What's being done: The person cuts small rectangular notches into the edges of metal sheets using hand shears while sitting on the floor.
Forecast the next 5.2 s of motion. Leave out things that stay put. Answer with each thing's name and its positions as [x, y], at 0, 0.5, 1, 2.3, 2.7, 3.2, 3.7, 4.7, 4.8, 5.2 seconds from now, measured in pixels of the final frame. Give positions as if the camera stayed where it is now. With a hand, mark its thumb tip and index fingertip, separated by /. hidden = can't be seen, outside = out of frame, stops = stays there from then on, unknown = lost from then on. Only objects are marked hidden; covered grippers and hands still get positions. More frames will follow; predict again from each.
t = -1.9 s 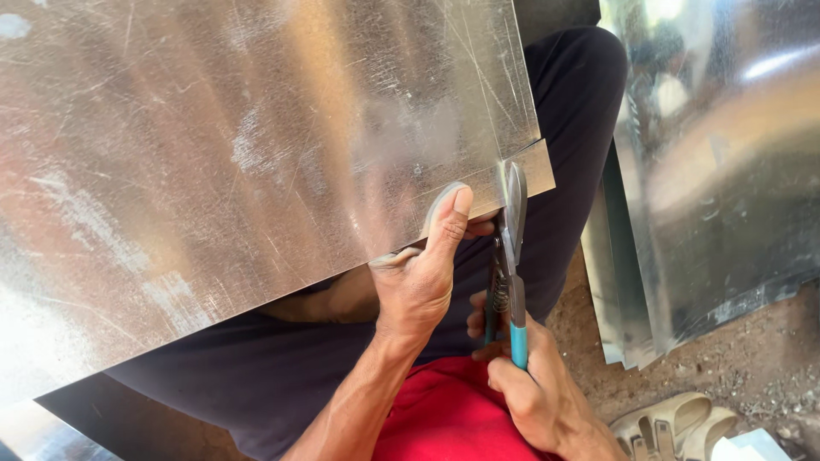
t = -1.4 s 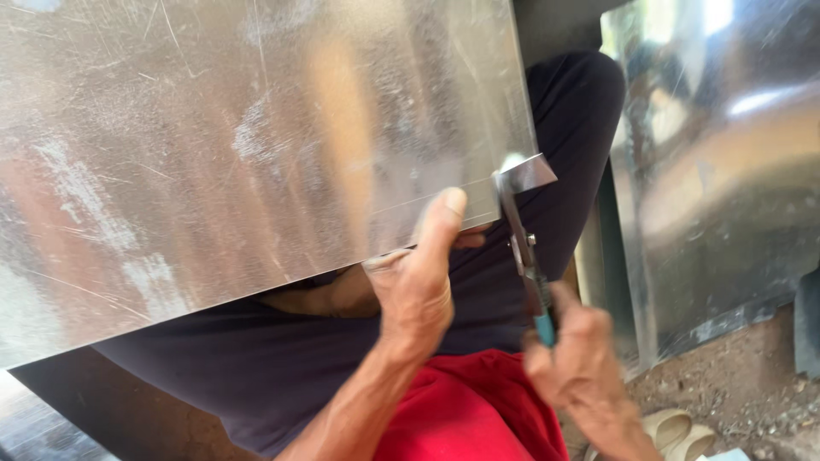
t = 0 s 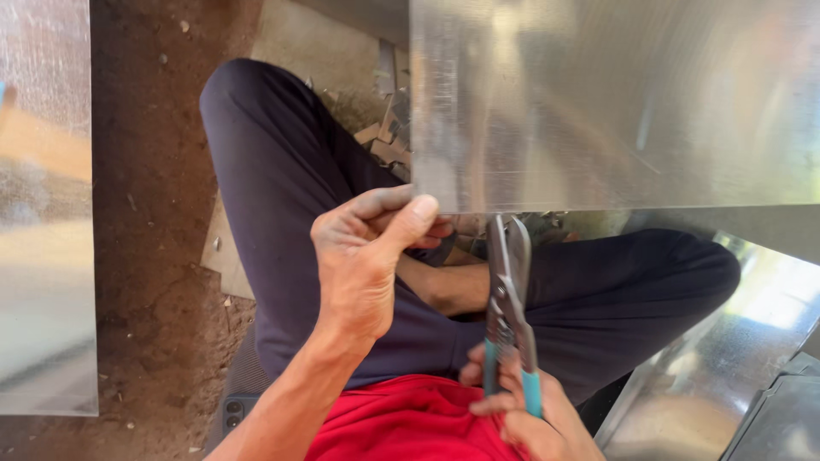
teal-handled metal shears: [509, 307] [483, 287] [490, 294] [593, 311] [608, 332] [583, 335] [509, 307] [501, 294] [517, 312] [586, 342]
shiny metal sheet: [615, 102] [520, 84] [571, 108] [581, 151] [551, 141] [559, 123] [692, 174] [685, 178] [704, 177] [637, 143]
left hand: [426, 205]/[432, 195] [424, 205]/[429, 196] [463, 97]/[448, 144] [631, 247]/[629, 233] [657, 248]/[643, 237] [309, 103]/[317, 82] [484, 216]/[486, 210] [510, 119]/[479, 172] [498, 161]/[500, 193] [624, 252]/[624, 245]
right hand: [516, 412]/[484, 355] [479, 387]/[453, 341] [483, 379]/[479, 376] [561, 373]/[548, 355] [604, 385]/[598, 376] [560, 392]/[552, 383] [514, 408]/[480, 358] [501, 377]/[499, 377] [543, 397]/[527, 381] [557, 416]/[538, 357]

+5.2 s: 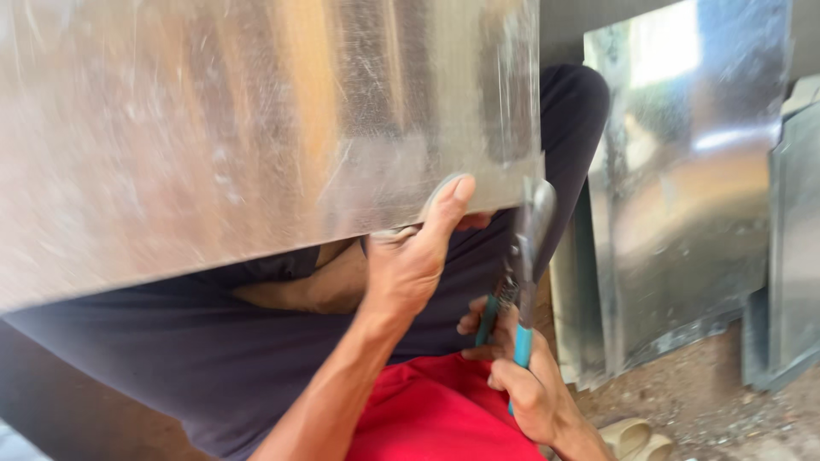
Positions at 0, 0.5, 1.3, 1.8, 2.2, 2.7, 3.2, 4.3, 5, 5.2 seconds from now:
teal-handled metal shears: [520, 271] [504, 254] [545, 313] [480, 273] [486, 333] [486, 333] [486, 333] [589, 234] [233, 312] [224, 306]
shiny metal sheet: [269, 128] [298, 116] [185, 112] outside [269, 8] [691, 182] [660, 192] stops
shiny metal sheet: outside outside outside outside outside outside outside outside [97, 75] [89, 92]
left hand: [455, 190]/[460, 179] [475, 178]/[474, 167] [525, 162]/[487, 148] [72, 212]/[118, 182] [146, 251]/[120, 216] [619, 213]/[609, 206] [635, 257]/[629, 238] [172, 286]/[181, 260] [208, 260]/[220, 242] [201, 262]/[213, 245]
right hand: [501, 370]/[475, 312] [489, 347]/[469, 297] [531, 315]/[542, 290] [496, 250]/[496, 233] [504, 179]/[490, 195] [618, 364]/[611, 363] [594, 332]/[583, 324] [482, 282]/[487, 246] [423, 364]/[393, 309] [421, 361]/[395, 315]

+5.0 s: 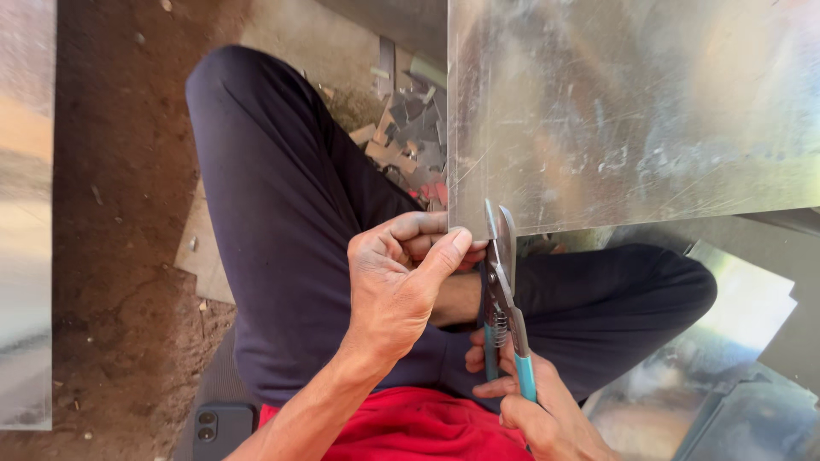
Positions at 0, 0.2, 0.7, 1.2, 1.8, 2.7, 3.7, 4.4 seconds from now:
teal-handled metal shears: [504, 297] [503, 289] [529, 306] [686, 386] [696, 353] [637, 368] [514, 321] [512, 328]
shiny metal sheet: [634, 113] [627, 122] [639, 133] [449, 117] [437, 150] [445, 131] [604, 170] [609, 178]
left hand: [461, 235]/[467, 225] [463, 236]/[465, 225] [502, 139]/[479, 190] [601, 277]/[601, 270] [626, 275]/[623, 262] [469, 214]/[479, 212] [463, 241]/[455, 235] [492, 136]/[462, 194]
right hand: [510, 402]/[486, 341] [514, 399]/[490, 347] [520, 387]/[512, 383] [566, 438]/[547, 379] [553, 402]/[541, 357] [566, 402]/[560, 396] [469, 412]/[440, 344] [466, 390]/[462, 392]

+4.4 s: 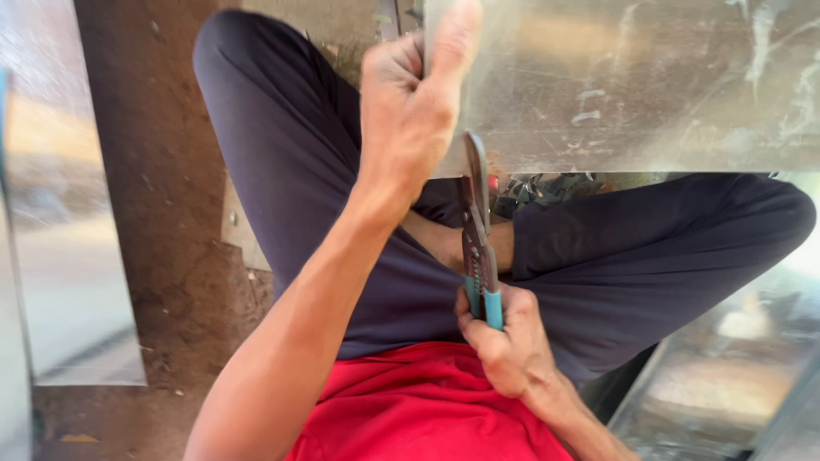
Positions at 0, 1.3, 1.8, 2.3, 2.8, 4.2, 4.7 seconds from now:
teal-handled metal shears: [478, 237] [630, 279] [679, 317] [628, 303] [553, 286] [592, 307] [609, 273]
shiny metal sheet: [634, 87] [567, 81] [518, 60] [496, 46] [678, 32] [589, 50] [500, 75]
left hand: [460, 37]/[438, 110] [691, 216]/[687, 203] [770, 219]/[736, 205] [273, 124]/[278, 117] [519, 147]/[523, 148] [544, 151]/[535, 190] [643, 196]/[645, 186]
right hand: [474, 323]/[471, 325] [592, 338]/[580, 330] [622, 355]/[617, 339] [625, 351]/[623, 339] [555, 367]/[535, 336] [589, 369]/[564, 331] [565, 340]/[555, 282]

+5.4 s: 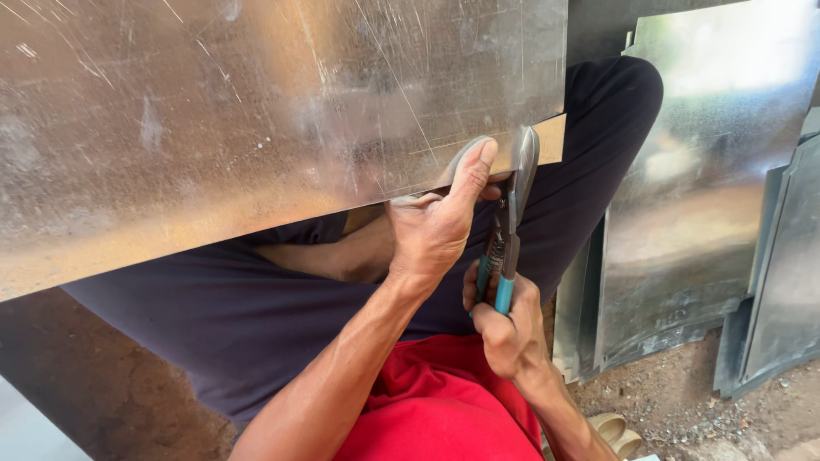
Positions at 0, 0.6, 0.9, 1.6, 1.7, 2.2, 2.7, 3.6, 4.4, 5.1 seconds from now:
teal-handled metal shears: [510, 228] [562, 249] [532, 235] [386, 244] [382, 239] [392, 241] [512, 257] [510, 241] [446, 228] [484, 290]
shiny metal sheet: [275, 115] [249, 101] [209, 98] [421, 45] [415, 47] [423, 57] [301, 43] [311, 77] [228, 16] [607, 127]
left hand: [483, 153]/[482, 140] [520, 166]/[513, 154] [15, 211]/[56, 168] [274, 201]/[279, 190] [273, 204]/[277, 193] [258, 174]/[267, 185] [404, 153]/[425, 164] [503, 171]/[507, 160] [324, 184]/[335, 155] [569, 185]/[564, 200]
right hand: [481, 308]/[469, 287] [532, 306]/[524, 295] [519, 304]/[511, 297] [407, 346]/[374, 297] [402, 343]/[370, 293] [411, 325]/[404, 322] [500, 340]/[470, 297] [486, 303]/[481, 302] [502, 206]/[458, 179] [603, 360]/[597, 353]

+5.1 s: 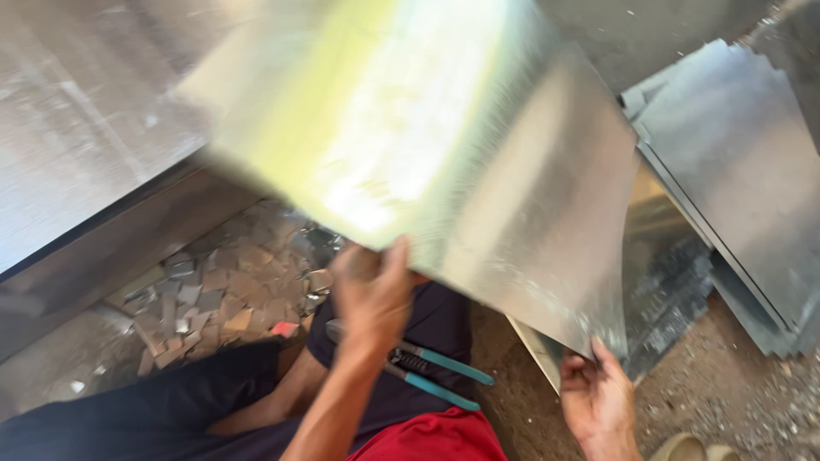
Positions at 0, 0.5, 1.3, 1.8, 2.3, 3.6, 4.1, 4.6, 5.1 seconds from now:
teal-handled metal shears: [407, 359] [407, 359] [407, 359] [407, 359] [407, 359] [451, 284] [293, 364] [205, 399] [217, 405]
shiny metal sheet: [442, 160] [548, 201] [562, 197] [523, 192] [559, 245] [534, 209] stops
shiny metal sheet: [90, 109] [90, 109] [90, 109] [90, 109] [90, 109] outside outside outside outside
stack of notched metal sheets: [541, 352] [541, 352] [541, 352] [508, 253] [533, 283] [546, 210] stops
left hand: [397, 240]/[405, 251] [522, 228]/[511, 242] [425, 268]/[421, 242] [467, 207]/[428, 210] [473, 243]/[455, 255] outside [100, 419]/[117, 397] [88, 425]/[103, 405] [21, 398]/[67, 414]
right hand: [596, 343]/[590, 338] [607, 343]/[592, 335] [562, 256]/[577, 246] [550, 324]/[541, 329] [561, 384]/[560, 384] [497, 317]/[487, 305] [376, 394]/[363, 370] [324, 445]/[298, 395] [327, 431]/[325, 429]

